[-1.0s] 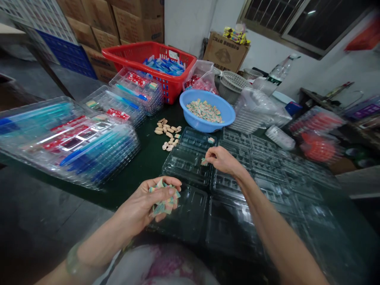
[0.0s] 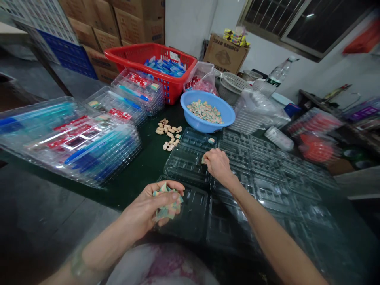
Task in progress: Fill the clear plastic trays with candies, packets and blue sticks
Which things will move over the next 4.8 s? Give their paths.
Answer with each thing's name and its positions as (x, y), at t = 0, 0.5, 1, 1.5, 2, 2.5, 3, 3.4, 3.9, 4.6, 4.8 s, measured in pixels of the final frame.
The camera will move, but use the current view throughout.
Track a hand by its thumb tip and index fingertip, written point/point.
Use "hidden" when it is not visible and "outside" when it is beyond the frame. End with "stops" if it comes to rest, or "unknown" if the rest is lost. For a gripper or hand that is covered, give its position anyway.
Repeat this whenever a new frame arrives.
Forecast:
handful of small striped packets: (168, 203) (167, 203) (171, 205) (171, 208) (171, 206) (172, 204) (171, 203) (170, 206) (171, 204) (175, 208) (176, 208)
small striped packet: hidden hidden (172, 191) (210, 159) (205, 161) stops
left hand: (181, 192)/(182, 190) (182, 194)/(182, 190) (187, 206)/(186, 204) (188, 198)/(188, 195) (187, 197)/(187, 195) (180, 184)/(186, 189) (174, 178)/(184, 186) (175, 181)/(186, 187) (176, 182)/(185, 184) (182, 189)/(189, 189) (182, 189)/(189, 188)
right hand: (207, 159)/(206, 162) (207, 159)/(206, 162) (176, 190)/(178, 196) (211, 159)/(211, 163) (209, 160)/(209, 165) (209, 159)/(207, 162) (188, 204)/(177, 202) (192, 194)/(187, 199) (184, 203)/(184, 204) (190, 203)/(187, 206) (191, 202)/(189, 206)

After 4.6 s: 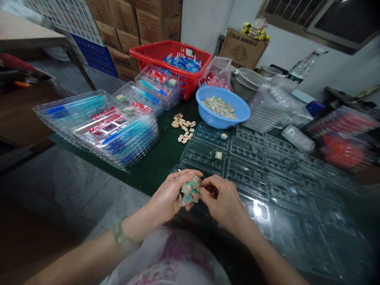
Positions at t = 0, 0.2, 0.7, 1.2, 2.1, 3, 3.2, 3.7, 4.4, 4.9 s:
handful of small striped packets: (190, 191) (191, 191) (192, 189) (190, 186) (192, 191) (193, 187) (194, 185) (196, 189) (198, 194) (199, 198)
small striped packet: hidden hidden (204, 183) (207, 179) (206, 181) (207, 177) (215, 173) (210, 179) (206, 187) (208, 196)
left hand: (197, 175)/(203, 176) (197, 175)/(203, 175) (196, 172)/(202, 173) (196, 172)/(198, 174) (207, 181)/(203, 181) (206, 177)/(205, 178) (205, 175)/(204, 175) (208, 180)/(208, 179) (202, 169)/(211, 180) (205, 171)/(214, 184)
right hand: (203, 189)/(201, 192) (204, 188)/(202, 192) (209, 181)/(207, 187) (213, 177)/(211, 183) (206, 184)/(207, 188) (212, 177)/(208, 177) (219, 176)/(216, 177) (211, 180)/(212, 177) (208, 188)/(210, 191) (216, 196)/(216, 201)

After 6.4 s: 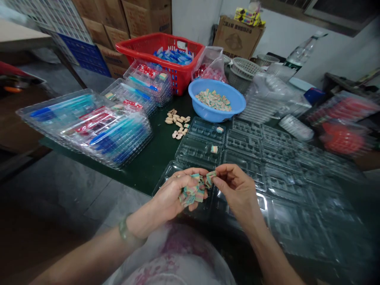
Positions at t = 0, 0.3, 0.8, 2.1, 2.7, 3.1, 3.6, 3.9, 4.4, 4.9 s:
handful of small striped packets: (193, 192) (192, 190) (174, 178) (180, 183) (181, 183) (182, 183) (187, 189) (180, 184) (185, 185) (197, 188)
small striped packet: (211, 177) (208, 174) (208, 182) (205, 186) (205, 186) (204, 186) (204, 186) (204, 187) hidden hidden
small striped packet: hidden hidden hidden hidden hidden hidden (197, 179) (207, 185) (204, 186) hidden
left hand: (199, 183)/(208, 172) (206, 184)/(208, 175) (184, 173)/(184, 162) (192, 177)/(192, 168) (194, 176)/(195, 168) (195, 178)/(197, 169) (199, 187)/(202, 177) (193, 180)/(195, 170) (190, 163)/(200, 169) (201, 165)/(213, 174)
right hand: (214, 178)/(217, 171) (212, 175)/(214, 171) (212, 180)/(208, 178) (207, 178)/(204, 181) (212, 179)/(210, 184) (208, 182)/(209, 185) (204, 178)/(201, 180) (215, 180)/(213, 186) (211, 179)/(210, 184) (214, 194)/(207, 197)

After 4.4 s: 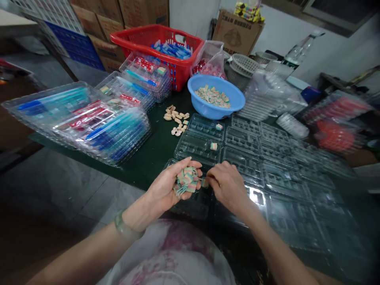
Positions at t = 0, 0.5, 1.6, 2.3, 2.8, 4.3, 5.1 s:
handful of small striped packets: (186, 181) (199, 185) (202, 193) (203, 194) (203, 187) (209, 190) (211, 192)
small striped packet: hidden hidden hidden (211, 197) (226, 197) (216, 213) (210, 203)
left hand: (192, 159)/(201, 165) (202, 162)/(214, 171) (207, 164)/(217, 182) (208, 165)/(218, 182) (206, 165)/(219, 173) (211, 168)/(218, 175) (215, 169)/(221, 179)
right hand: (211, 176)/(210, 181) (215, 190)/(209, 193) (216, 195)/(210, 195) (218, 197)/(210, 193) (232, 195)/(229, 198) (222, 207)/(220, 214) (217, 203)/(210, 200)

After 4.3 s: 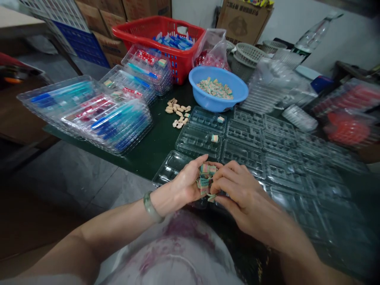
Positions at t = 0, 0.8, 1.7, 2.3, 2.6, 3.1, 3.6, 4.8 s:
handful of small striped packets: (206, 178) (208, 181) (203, 167) (207, 171) (207, 172) (209, 173) (209, 174) (216, 177)
small striped packet: (212, 198) (207, 190) (284, 202) (261, 188) (258, 188) (258, 191) (257, 189) hidden
left hand: (209, 158)/(216, 164) (213, 159)/(218, 168) (204, 152)/(216, 155) (210, 156)/(222, 159) (212, 156)/(222, 159) (214, 159)/(223, 163) (213, 160)/(223, 163) (215, 158)/(230, 164)
right hand: (217, 193)/(215, 199) (213, 189)/(207, 187) (289, 204)/(286, 200) (263, 187)/(262, 186) (260, 187)/(256, 187) (262, 189)/(256, 189) (262, 189)/(257, 189) (242, 194)/(236, 183)

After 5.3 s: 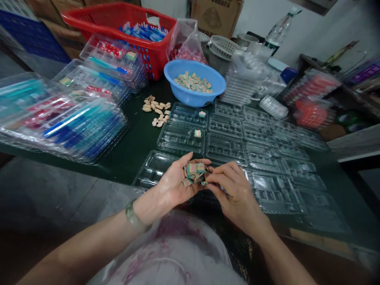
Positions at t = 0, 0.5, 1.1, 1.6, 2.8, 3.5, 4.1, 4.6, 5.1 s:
handful of small striped packets: (195, 173) (196, 175) (199, 178) (203, 179) (201, 183) (202, 178) (197, 174) (199, 175) (200, 176)
small striped packet: (204, 183) (200, 182) (204, 186) (211, 189) (204, 186) (252, 158) (239, 143) stops
left hand: (195, 155)/(208, 160) (198, 158)/(209, 163) (202, 161)/(214, 167) (204, 160)/(217, 170) (204, 158)/(214, 170) (206, 160)/(216, 167) (202, 157)/(212, 163) (203, 159)/(213, 165) (204, 158)/(214, 165)
right hand: (211, 182)/(206, 184) (207, 182)/(203, 184) (212, 187)/(205, 184) (219, 189)/(216, 190) (212, 189)/(208, 187) (253, 162)/(255, 158) (239, 144)/(238, 143) stops

